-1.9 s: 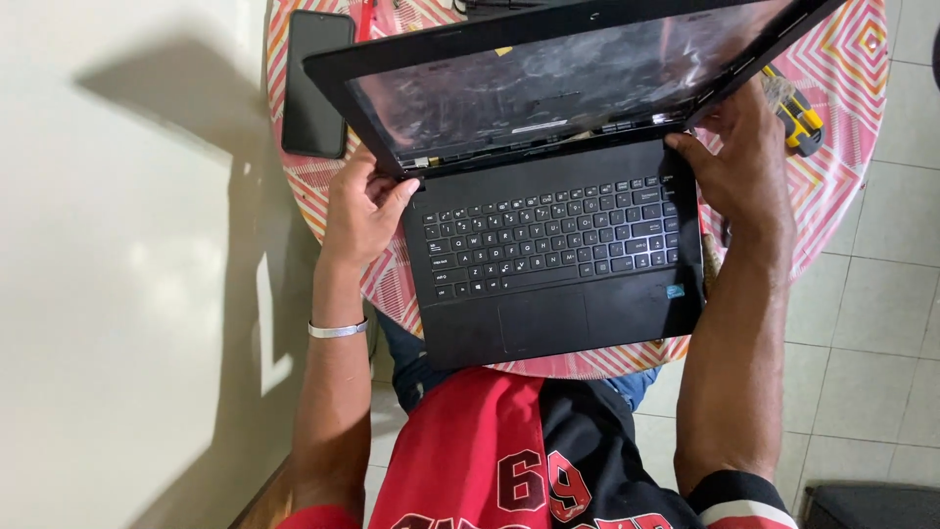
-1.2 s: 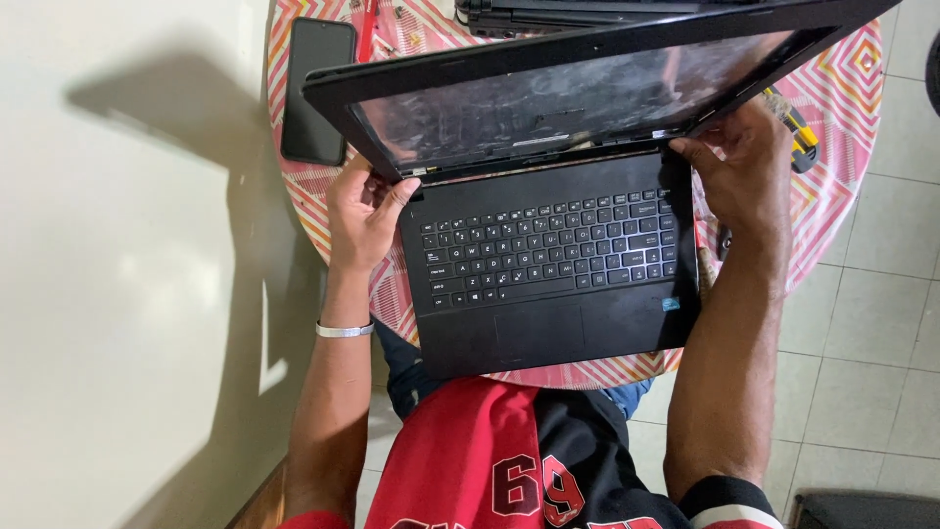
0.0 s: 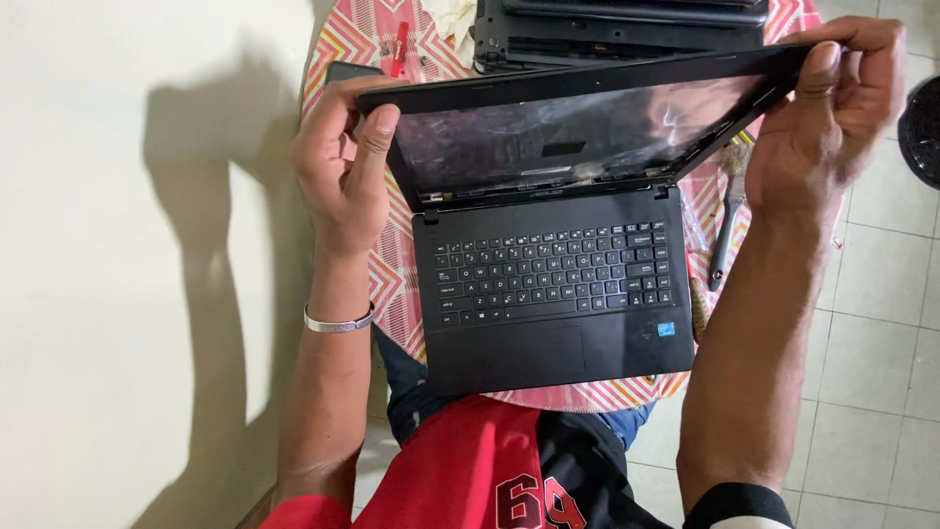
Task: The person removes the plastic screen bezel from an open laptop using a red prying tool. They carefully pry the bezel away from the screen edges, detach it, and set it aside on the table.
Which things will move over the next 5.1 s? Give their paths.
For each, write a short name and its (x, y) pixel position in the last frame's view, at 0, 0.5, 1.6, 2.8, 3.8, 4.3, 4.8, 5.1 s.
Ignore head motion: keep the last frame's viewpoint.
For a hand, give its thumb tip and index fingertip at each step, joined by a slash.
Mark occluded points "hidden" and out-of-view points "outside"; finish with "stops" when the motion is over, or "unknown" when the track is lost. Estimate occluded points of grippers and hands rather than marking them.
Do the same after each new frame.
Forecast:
black open laptop: (549, 228) (549, 227) (621, 170) (560, 172) (501, 237) (488, 237) (550, 215) (614, 214)
black plastic screen bezel: (566, 140) (566, 147) (624, 122) (566, 114) (531, 157) (531, 149) (560, 137) (615, 146)
left hand: (385, 108)/(398, 89) (416, 111)/(411, 97) (438, 138)/(419, 138) (418, 117)/(393, 68) (391, 141)/(410, 126) (396, 117)/(392, 123) (429, 116)/(428, 122) (467, 123)/(470, 110)
right hand: (829, 46)/(817, 47) (792, 84)/(817, 54) (810, 87)/(816, 74) (781, 80)/(802, 74) (764, 93)/(790, 84) (795, 71)/(773, 60) (807, 82)/(803, 61) (801, 107)/(807, 57)

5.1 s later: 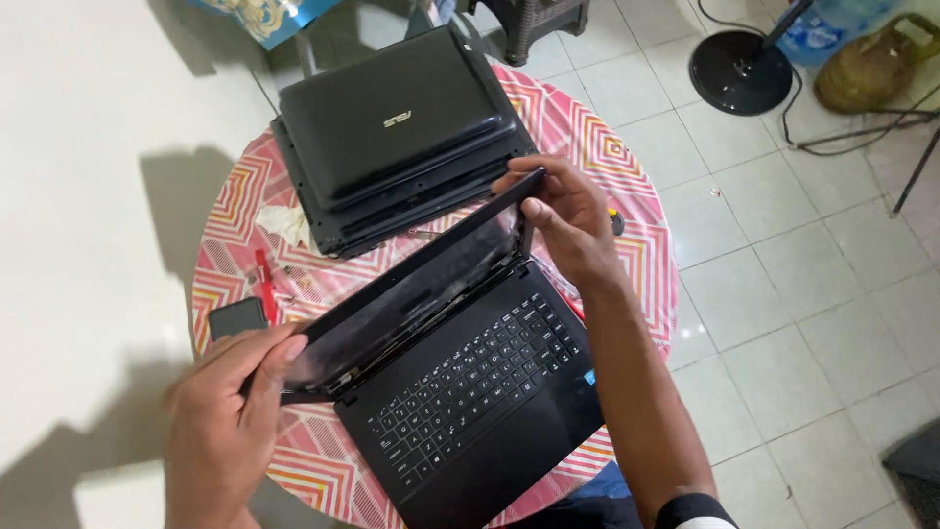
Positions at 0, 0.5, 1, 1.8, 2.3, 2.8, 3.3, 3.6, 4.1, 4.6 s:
black open laptop: (448, 345) (533, 309) (579, 272) (537, 255) (521, 266) (491, 272) (464, 301) (446, 334) (435, 347) (436, 387)
black plastic screen bezel: (419, 297) (499, 261) (541, 250) (525, 272) (501, 281) (447, 240) (412, 250) (388, 265) (380, 268) (430, 313)
left hand: (292, 349)/(297, 329) (436, 281)/(429, 263) (515, 277)/(500, 251) (521, 271)/(521, 257) (536, 258)/(517, 248) (462, 226)/(447, 213) (298, 288)/(246, 267) (268, 354)/(241, 329) (292, 366)/(287, 330) (317, 400)/(318, 388)
right hand: (525, 206)/(514, 168) (558, 204)/(538, 192) (610, 206)/(565, 214) (609, 238)/(582, 239) (594, 241)/(571, 241) (542, 181)/(515, 155) (502, 167)/(490, 127) (483, 164)/(478, 125) (482, 169)/(457, 153) (564, 230)/(549, 209)

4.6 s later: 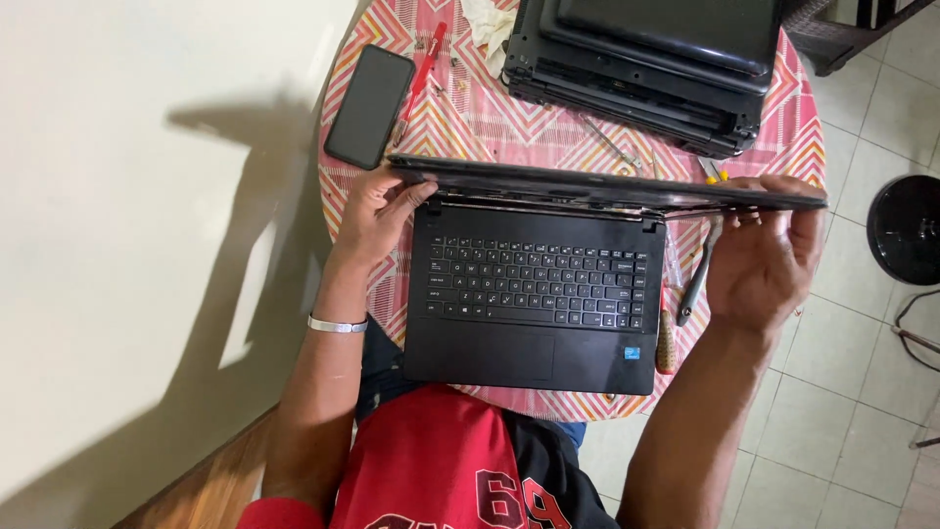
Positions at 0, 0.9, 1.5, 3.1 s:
black open laptop: (538, 257) (501, 276) (522, 259) (611, 206)
black plastic screen bezel: (587, 194) (560, 226) (581, 218) (603, 207)
left hand: (434, 188)/(439, 179) (397, 213)/(412, 201) (402, 201)/(432, 195) (450, 162)/(429, 154)
right hand: (772, 217)/(776, 189) (799, 251)/(799, 238) (794, 236)/(794, 226) (737, 246)/(748, 250)

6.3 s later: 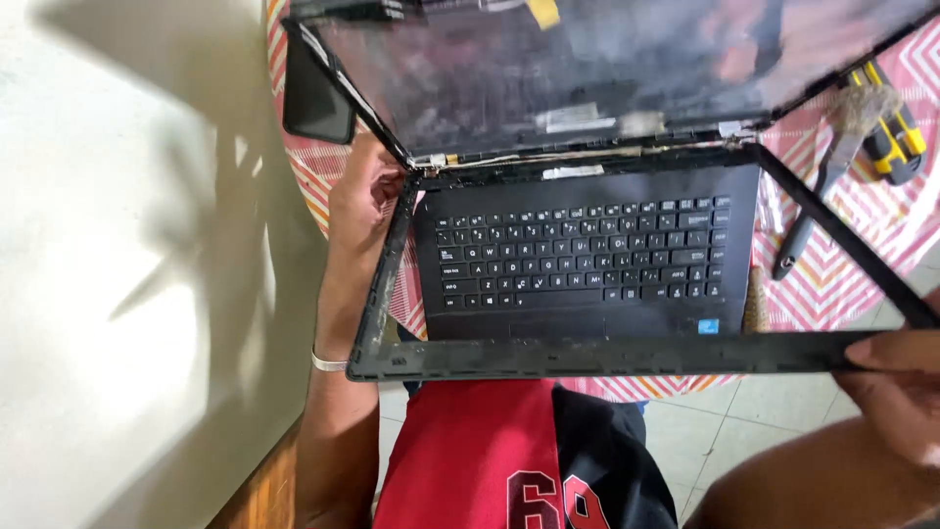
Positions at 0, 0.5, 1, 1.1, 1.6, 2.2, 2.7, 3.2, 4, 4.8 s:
black open laptop: (585, 184) (564, 214) (568, 229) (565, 229) (576, 234) (587, 228) (598, 202) (598, 177) (594, 181) (591, 183)
black plastic screen bezel: (624, 264) (630, 271) (630, 249) (628, 245) (618, 252) (619, 256) (617, 286) (612, 286) (630, 270) (627, 271)
left hand: (431, 183)/(413, 151) (418, 177)/(409, 125) (427, 182)/(414, 161) (444, 185)/(417, 163) (414, 186)/(429, 165) (427, 168)/(434, 155) (447, 193)/(435, 119) (438, 199)/(433, 131) (422, 154)/(432, 125) (425, 160)/(425, 134)
right hand: (842, 373)/(866, 351) (840, 382)/(884, 330) (867, 351)/(899, 311) (864, 352)/(889, 319) (843, 343)/(906, 305) (840, 300)/(872, 290) (775, 243)/(795, 190) (786, 183)/(809, 128) (783, 141)/(797, 115) (787, 138)/(801, 132)

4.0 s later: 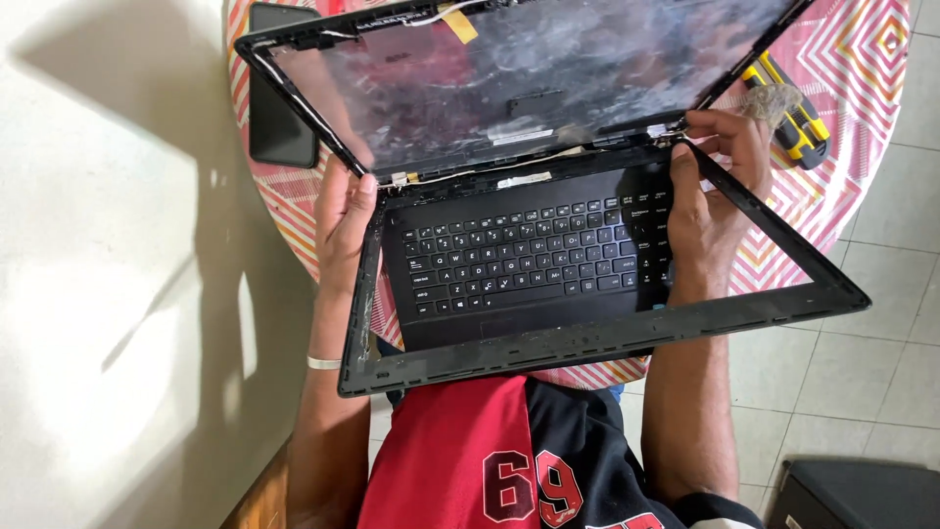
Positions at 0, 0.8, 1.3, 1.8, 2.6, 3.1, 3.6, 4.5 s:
black plastic screen bezel: (566, 264) (563, 265) (567, 269) (561, 287) (664, 336) (911, 113) outside (828, 118)
left hand: (368, 175)/(376, 148) (374, 181)/(373, 157) (366, 207)/(372, 143) (365, 217)/(360, 147) (354, 222)/(344, 168) (373, 200)/(363, 161) (381, 197)/(371, 174) (366, 191)/(359, 164)
right hand: (681, 141)/(690, 118) (680, 138)/(693, 132) (685, 149)/(698, 127) (689, 157)/(700, 174) (755, 171)/(699, 206) (938, 252)/(825, 291) outside (844, 179)/(868, 180)

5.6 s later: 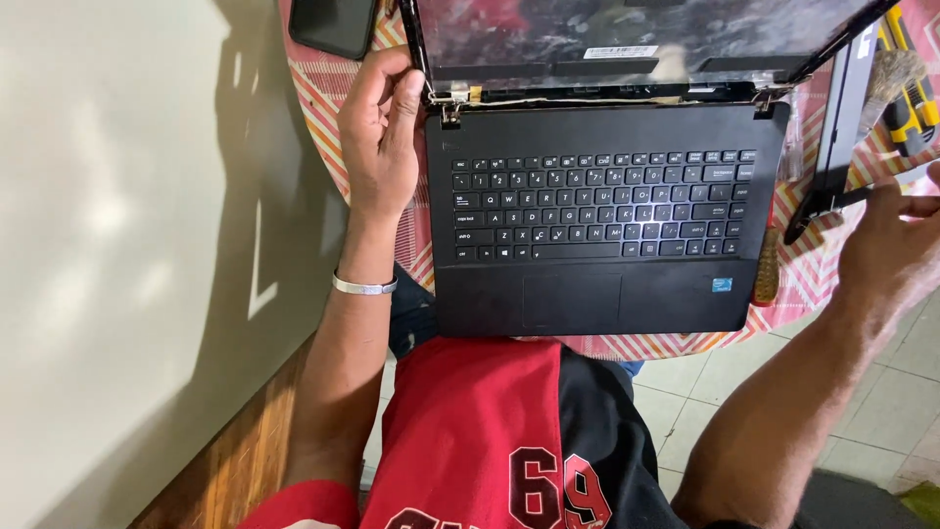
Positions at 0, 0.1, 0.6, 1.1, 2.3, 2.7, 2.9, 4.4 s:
black open laptop: (602, 147) (600, 149) (591, 156) (595, 176) (611, 184) (611, 148) (615, 145) (621, 159)
black plastic screen bezel: (899, 103) (895, 101) hidden hidden (924, 169) stops
left hand: (414, 77)/(424, 73) (413, 78)/(425, 73) (411, 81)/(424, 74) (413, 97)/(426, 97) (443, 106)/(445, 92) (453, 104)/(436, 96) (453, 104)/(441, 93) (462, 112)/(443, 120)
right hand: (893, 187)/(926, 175) (902, 185)/(909, 192) (821, 108)/(853, 49) (820, 94)/(824, 92) (816, 118)/(889, 81) (828, 153)/outside (831, 249)/(874, 214) (723, 322)/(779, 260)

